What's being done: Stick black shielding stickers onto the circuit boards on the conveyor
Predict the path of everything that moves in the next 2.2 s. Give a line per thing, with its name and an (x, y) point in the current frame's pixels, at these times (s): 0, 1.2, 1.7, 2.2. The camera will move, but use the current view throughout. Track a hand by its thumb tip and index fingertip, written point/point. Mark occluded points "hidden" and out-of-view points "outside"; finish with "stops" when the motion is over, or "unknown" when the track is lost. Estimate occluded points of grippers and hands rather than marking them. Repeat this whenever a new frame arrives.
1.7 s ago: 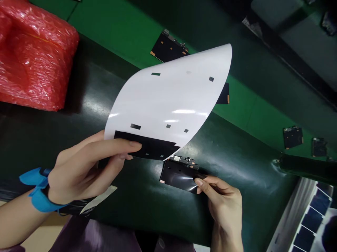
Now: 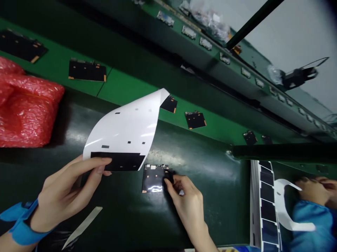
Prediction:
white sticker backing sheet: (125, 134) hidden (206, 216) (280, 212)
circuit board with black sticker: (157, 179) (169, 114) stops
red bubble wrap bag: (29, 112) (29, 112) (32, 115) (97, 142)
left hand: (97, 169)/(107, 160) (33, 241)/(32, 214) outside (29, 175)/(58, 151)
right hand: (170, 179)/(172, 183) (143, 117)/(120, 128) unknown

